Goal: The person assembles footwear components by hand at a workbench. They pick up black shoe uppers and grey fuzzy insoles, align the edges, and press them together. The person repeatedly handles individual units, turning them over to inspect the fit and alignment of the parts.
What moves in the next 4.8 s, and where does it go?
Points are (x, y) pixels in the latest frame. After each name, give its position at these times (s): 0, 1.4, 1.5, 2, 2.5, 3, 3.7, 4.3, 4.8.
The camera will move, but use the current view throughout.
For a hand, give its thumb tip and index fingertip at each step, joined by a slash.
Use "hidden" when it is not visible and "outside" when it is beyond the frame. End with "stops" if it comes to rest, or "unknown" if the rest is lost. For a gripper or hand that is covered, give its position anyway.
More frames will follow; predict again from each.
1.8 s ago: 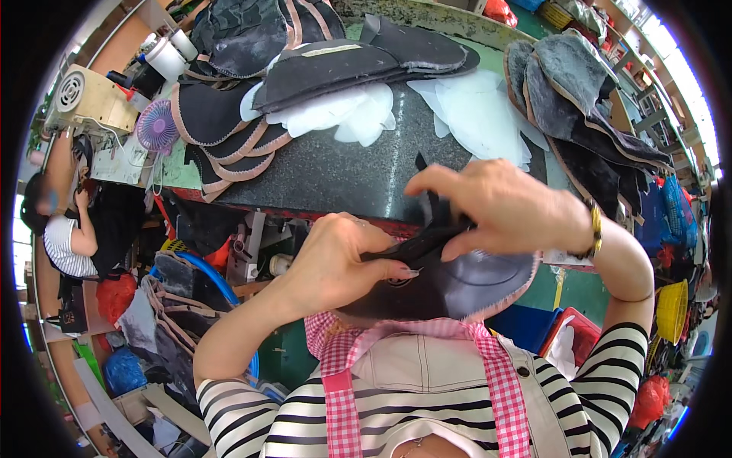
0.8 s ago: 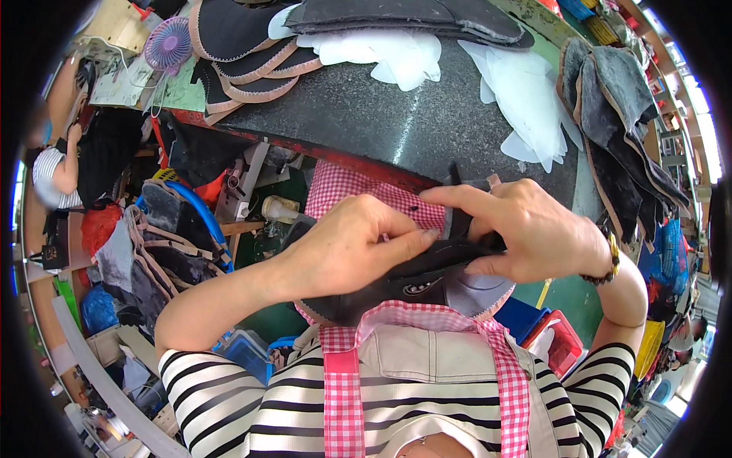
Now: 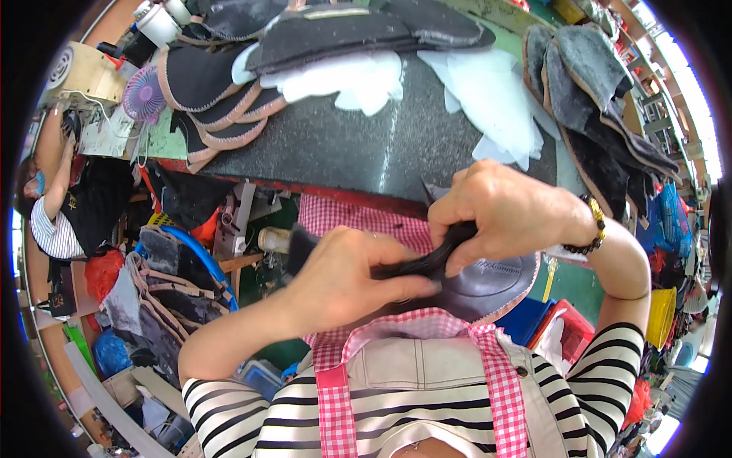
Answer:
black shoe upper with grey fur lining: (440, 277) (460, 278) (459, 280) (434, 279) (423, 264) (324, 45) outside (462, 179) (451, 177)
left hand: (414, 296)/(414, 281) (409, 305)/(449, 239) (413, 309)/(460, 247) (392, 274)/(379, 250) (398, 209)/(361, 207) (304, 62)/(233, 27) (406, 106)/outside (450, 158)/(424, 75) (380, 135)/(366, 123)
right hand: (461, 262)/(448, 234) (496, 235)/(506, 200) (498, 240)/(494, 182) (461, 220)/(452, 192) (476, 210)/(491, 175) (448, 130)/(443, 93) (538, 11)/outside (544, 173)/(529, 117) (465, 155)/(472, 130)

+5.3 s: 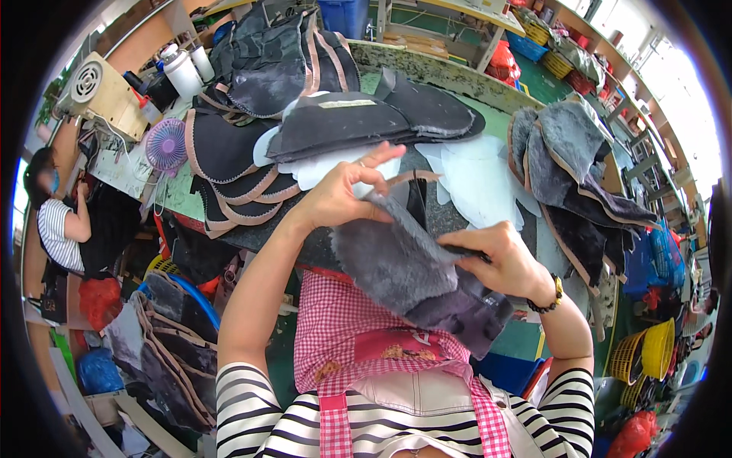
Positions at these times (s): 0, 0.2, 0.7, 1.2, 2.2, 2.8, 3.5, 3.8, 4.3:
black shoe upper with grey fur lining: (417, 273) (416, 275) (428, 299) (442, 343) (447, 210) (468, 212) (460, 216) (466, 215) (422, 205)
left hand: (384, 223)/(378, 203) (389, 234)/(382, 208) (404, 254)/(374, 236) (402, 272)/(424, 217) (392, 247)/(392, 234) (405, 222)/(429, 209) (435, 300)/(454, 281) (430, 294)/(446, 278) (384, 287)/(398, 267)
right hand: (459, 263)/(443, 241) (476, 277)/(453, 254) (481, 289)/(462, 247) (458, 292)/(450, 263) (473, 252)/(481, 266) (475, 260)/(469, 257) (466, 266)/(490, 250) (491, 231)/(505, 222) (477, 225)/(472, 205)

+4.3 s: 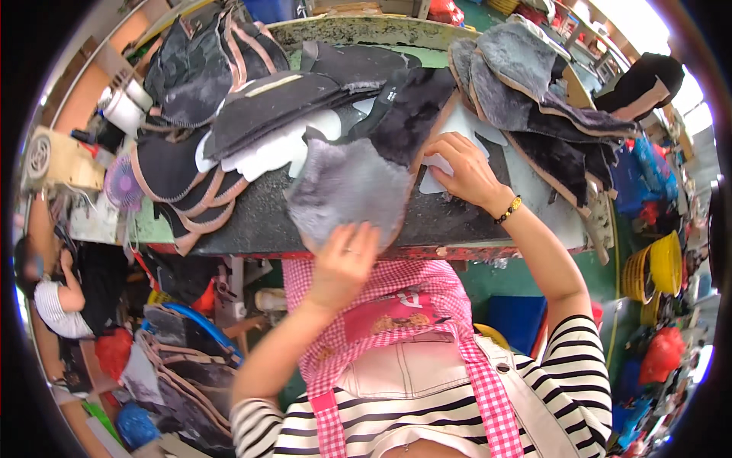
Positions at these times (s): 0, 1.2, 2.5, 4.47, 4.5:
black shoe upper with grey fur lining: (372, 160) (358, 206) (354, 370) (542, 69) (544, 68)
left hand: (359, 254)/(367, 231) (296, 259)/(319, 240) (346, 361)/(359, 324) (195, 105)/(172, 105) (188, 107)/(165, 112)
right hand: (443, 169)/(432, 150) (418, 224)/(376, 201) (350, 345)/(390, 307) (560, 123)/(547, 94) (546, 133)/(534, 107)

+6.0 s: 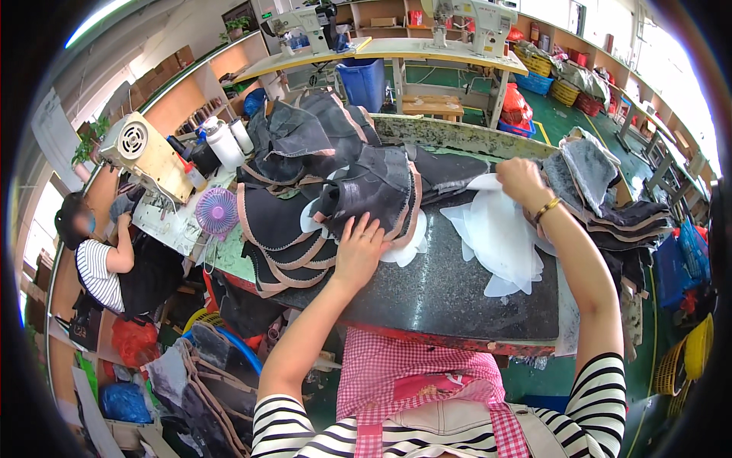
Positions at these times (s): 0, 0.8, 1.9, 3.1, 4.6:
black shoe upper with tan trim: (375, 189) (437, 247) (447, 260) (443, 296) (443, 296)
black shoe upper with tan trim: hidden (357, 195) (357, 195) (358, 167) (314, 170)
white toe stiffener: (485, 182) (416, 192) (422, 307) (419, 350) (419, 350)
left hand: (386, 245)/(381, 232) (433, 318)/(430, 305) (407, 299)/(404, 299) (336, 147)/(331, 148) (417, 250)/(416, 209)
right hand: (506, 184)/(506, 182) (453, 168)/(446, 166) (449, 311)/(449, 305) (432, 246)/(429, 227) (560, 204)/(562, 192)

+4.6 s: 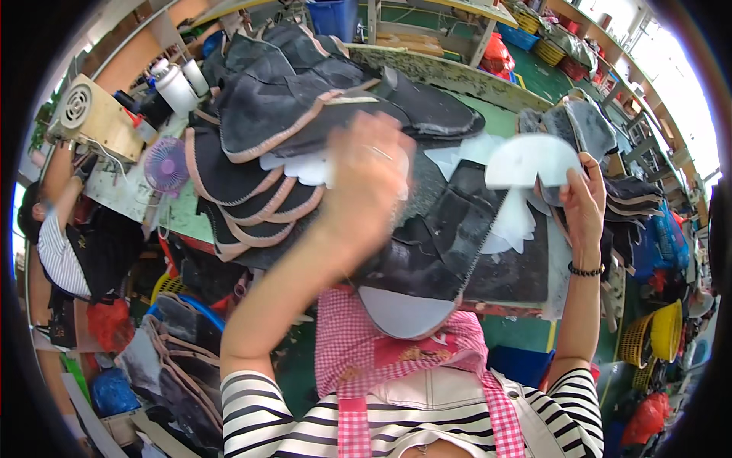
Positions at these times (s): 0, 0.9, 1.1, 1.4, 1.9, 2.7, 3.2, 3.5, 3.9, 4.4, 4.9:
black shoe upper with tan trim: (432, 250) (386, 254) (380, 254) (367, 252) (378, 253) (381, 245) (469, 332) (494, 359) (523, 169) (607, 197) (633, 226)
black shoe upper with tan trim: (274, 105) (274, 105) (274, 105) (274, 105) (274, 105) (274, 105) (274, 105) (274, 105) (274, 105) (274, 105) (270, 77)
white toe stiffener: (406, 313) (310, 272) (310, 272) (321, 269) (321, 269) (321, 269) (389, 234) (416, 263) hidden hidden hidden
white notched heel stiffener: (533, 161) (465, 209) (474, 219) (451, 254) (450, 261) (451, 261) hidden hidden hidden hidden hidden
left hand: (406, 198)/(409, 151) (451, 279)/(461, 252) (450, 289)/(455, 259) (428, 278)/(430, 272) (436, 283)/(433, 276) (421, 277)/(431, 268) (447, 349)/(450, 306) (461, 392)/(483, 355) (534, 218)/(523, 177) (466, 135)/(448, 121) (301, 60)/(301, 60)
right hand: (571, 169)/(572, 156) (510, 228)/(492, 203) (519, 239)/(497, 220) (480, 271)/(466, 256) (475, 278)/(456, 262) (458, 285)/(465, 268) (466, 335)/(488, 310) (517, 399)/(513, 363) (557, 197)/(529, 172) (612, 223)/(604, 153) (631, 266)/(626, 213)

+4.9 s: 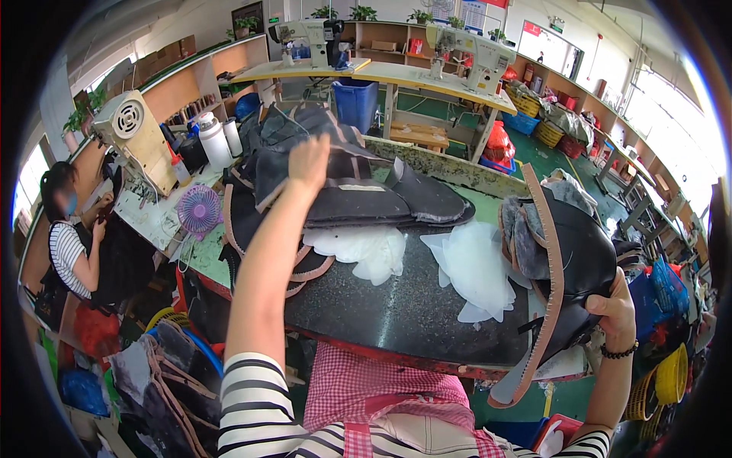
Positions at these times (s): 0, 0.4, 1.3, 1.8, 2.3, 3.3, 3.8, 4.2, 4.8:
black shoe upper with tan trim: (572, 269) (551, 279) (451, 271) (413, 254) (417, 263) (418, 261) (490, 253) (534, 277) (534, 277)
black shoe upper with tan trim: (297, 163) (303, 161) (309, 146) (309, 146) (309, 146) (309, 146) (309, 146) hidden hidden
dark grey fuzzy lining: (377, 203) (377, 203) (377, 203) (398, 185) (421, 160) (354, 98) (344, 163) (358, 164) (359, 161)
left hand: (321, 149)/(321, 148) (355, 206)/(354, 188) (364, 209)/(362, 200) (363, 178)/(361, 182) (357, 132)/(351, 133) (330, 128)/(335, 103) (314, 147)/(291, 123) (312, 142)/(280, 133) (358, 206)/(301, 169)
right hand: (588, 306)/(582, 265) (564, 319)/(557, 275) (433, 263)/(425, 227) (390, 249)/(393, 222) (383, 243)/(392, 216) (382, 243)/(391, 221) (446, 209)/(443, 203) (451, 192)/(467, 161) (356, 169)/(352, 166)

